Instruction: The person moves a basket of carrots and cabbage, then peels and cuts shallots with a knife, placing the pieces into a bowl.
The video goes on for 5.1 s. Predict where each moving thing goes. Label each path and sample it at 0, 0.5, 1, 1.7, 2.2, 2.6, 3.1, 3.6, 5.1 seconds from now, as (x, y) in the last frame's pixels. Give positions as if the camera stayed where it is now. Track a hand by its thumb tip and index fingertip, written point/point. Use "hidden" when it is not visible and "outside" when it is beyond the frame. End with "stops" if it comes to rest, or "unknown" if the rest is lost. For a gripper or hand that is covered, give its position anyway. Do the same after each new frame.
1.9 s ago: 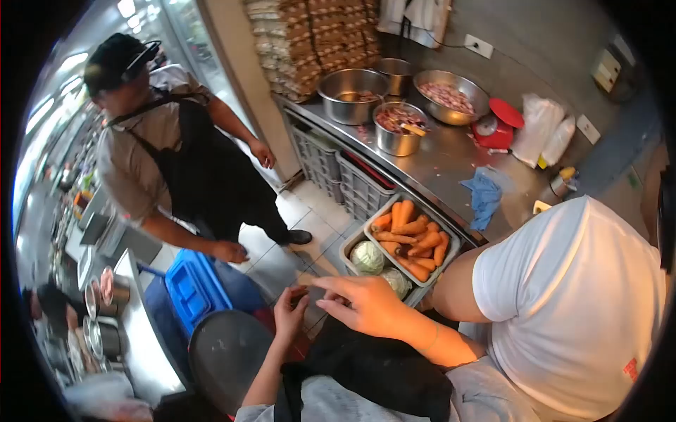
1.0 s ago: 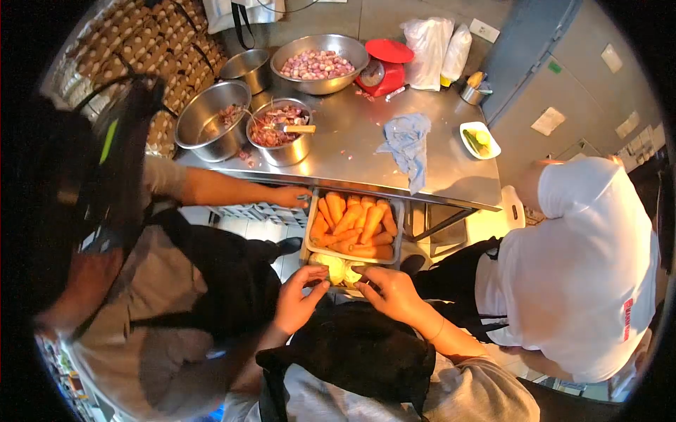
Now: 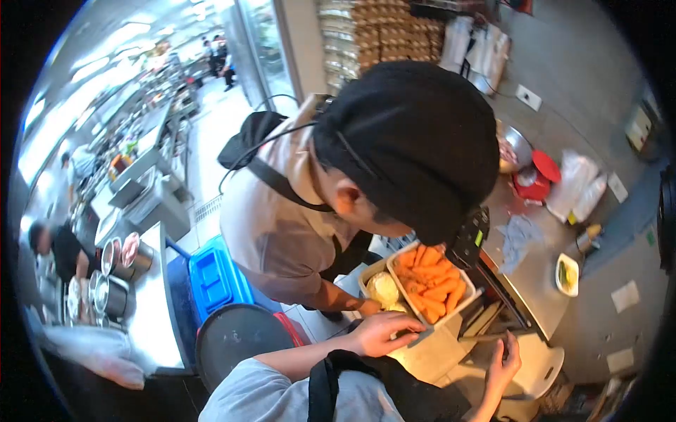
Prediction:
left hand: (413, 338)/(420, 329) (341, 313)/(344, 310) (288, 291)/(280, 290) (317, 336)/(315, 327) outside/(356, 415) outside (332, 416)/(325, 410) outside outside
right hand: (501, 343)/(509, 333) (516, 326)/(522, 316) (526, 317)/(532, 307) (513, 370)/(522, 360) outside/(485, 411) outside (471, 415)/(472, 411) outside outside

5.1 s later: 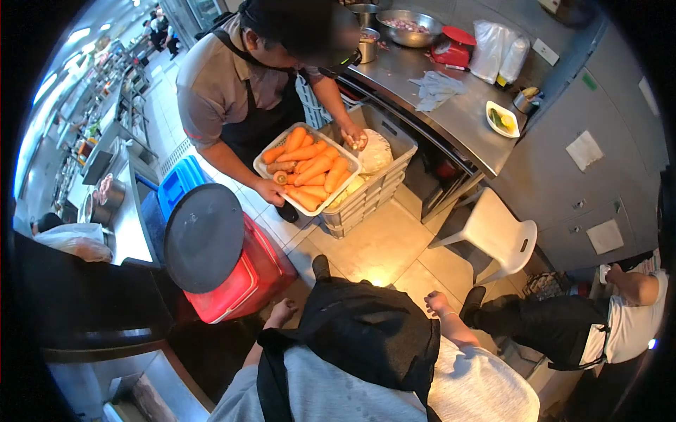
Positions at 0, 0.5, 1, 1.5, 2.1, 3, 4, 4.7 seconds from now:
left hand: (298, 308)/(293, 304) (297, 314)/(292, 310) (302, 309)/(297, 304) (305, 300)/(301, 295) (296, 304)/(292, 300) (300, 303)/(295, 300) (291, 262)/(289, 259) (343, 136)/(346, 126)
right hand: (424, 299)/(427, 297) (420, 290)/(422, 289) (422, 288)/(424, 287) (422, 294)/(424, 293) (419, 291)/(421, 290) (419, 292)/(422, 291) (415, 271)/(417, 272) (465, 114)/(479, 111)

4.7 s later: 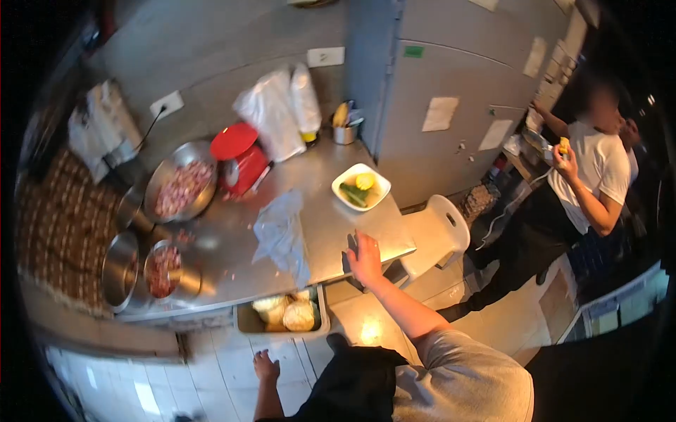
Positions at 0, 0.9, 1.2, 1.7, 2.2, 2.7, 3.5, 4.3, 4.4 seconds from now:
left hand: (278, 363)/(266, 352) (253, 344)/(251, 331) (258, 347)/(253, 334) (264, 353)/(256, 339) (267, 347)/(262, 334) (252, 337)/(244, 328) (238, 278)/(235, 265) (234, 251)/(236, 236) (231, 253)/(234, 240)
right hand: (350, 252)/(358, 232) (340, 243)/(353, 227) (340, 245)/(351, 227) (339, 243)/(351, 224) (343, 242)/(356, 225) (343, 244)/(355, 229) (343, 239)/(349, 225) (295, 236)/(304, 219) (277, 239)/(282, 220)

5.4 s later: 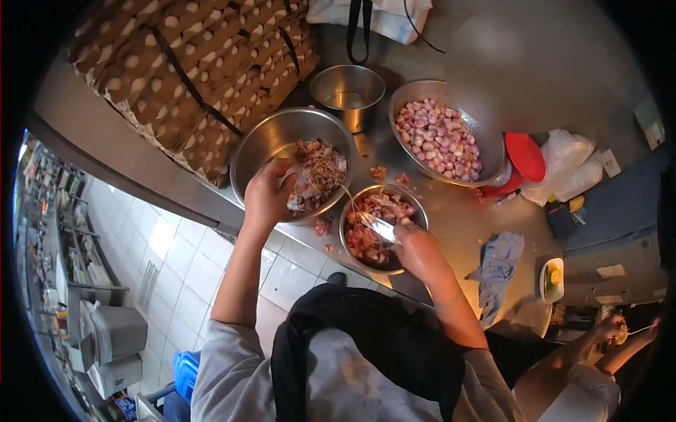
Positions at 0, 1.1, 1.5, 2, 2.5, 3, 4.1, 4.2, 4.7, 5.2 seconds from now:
wooden-handled knife: (384, 230) (477, 239) (471, 232) (480, 225) (480, 221) (477, 220) (475, 225) stops
left hand: (295, 176)/(290, 165) (425, 240)/(430, 232) (426, 256)/(445, 240) (453, 244)/(456, 225) (448, 236)/(448, 220) (439, 246)/(451, 225) (449, 245)/(451, 226) (444, 248)/(450, 227) (455, 245)/(463, 231) (455, 239)/(456, 225)
right hand: (398, 245)/(400, 234) (483, 264)/(484, 252) (484, 264)/(481, 254) (491, 254)/(488, 245) (490, 248)/(485, 241) (488, 248)/(483, 241) (486, 251)/(482, 244) (485, 250)/(481, 243) (489, 249)/(483, 237) (483, 250)/(493, 227)

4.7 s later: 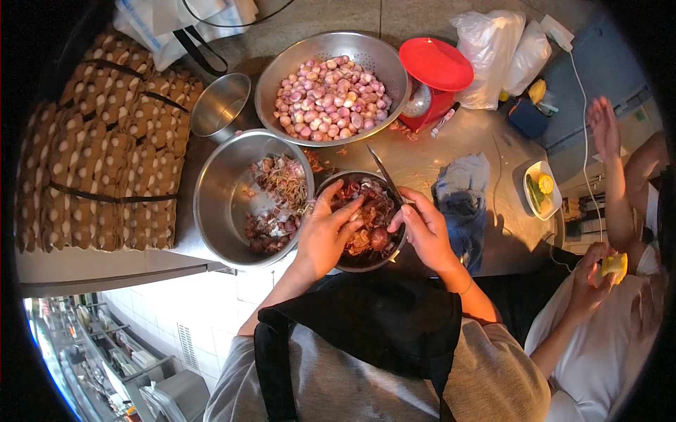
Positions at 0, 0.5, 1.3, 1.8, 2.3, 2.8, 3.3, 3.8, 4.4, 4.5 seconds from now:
wooden-handled knife: (388, 179) (383, 184) (359, 202) (361, 222) (366, 202) (366, 198) (394, 189) (393, 190) (383, 187) (386, 189)
small shallot: hidden (350, 211) (355, 213) (353, 215) (366, 216) (365, 215) hidden hidden hidden hidden
left hand: (358, 222)/(362, 201) (352, 217)/(350, 198) (350, 214)/(353, 197) (347, 217)/(351, 202) (358, 224)/(358, 210) (366, 223)/(362, 208) (343, 225)/(344, 197) (267, 170)/(263, 157) (257, 173)/(255, 158) (249, 179)/(243, 166)
right hand: (403, 210)/(395, 195) (394, 215)/(400, 179) (379, 230)/(370, 202) (381, 245)/(374, 214) (385, 225)/(375, 218) (384, 221)/(374, 212) (405, 207)/(393, 193) (405, 208)/(391, 197) (395, 210)/(384, 198) (398, 210)/(386, 199)

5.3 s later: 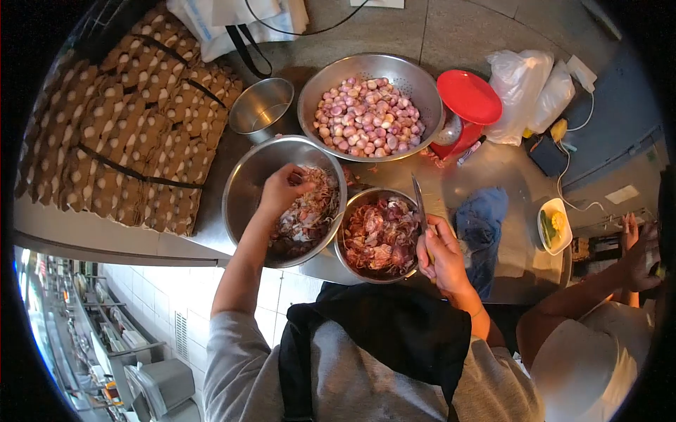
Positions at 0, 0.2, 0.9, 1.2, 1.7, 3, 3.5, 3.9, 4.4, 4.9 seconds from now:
wooden-handled knife: (420, 209) (412, 212) (383, 230) (384, 221) (406, 206) (381, 230) (387, 218) (396, 210) (388, 223) (385, 222)
small shallot: (297, 179) (307, 186) (374, 223) (390, 236) (401, 226) (379, 236) (388, 235) stops
left hand: (308, 187)/(302, 177) (310, 186)/(312, 178) (372, 229)/(373, 212) (386, 238)/(384, 225) (389, 230)/(386, 217) (379, 237)/(377, 230) (385, 239)/(382, 231) (386, 238)/(380, 221) (374, 232)/(374, 223) (382, 241)/(365, 224)
right hand: (430, 230)/(419, 220) (419, 234)/(410, 219) (397, 256)/(394, 225) (399, 250)/(400, 227) (417, 231)/(411, 225) (397, 254)/(395, 228) (404, 241)/(399, 233) (413, 233)/(406, 230) (405, 248)/(394, 223) (402, 246)/(391, 232)

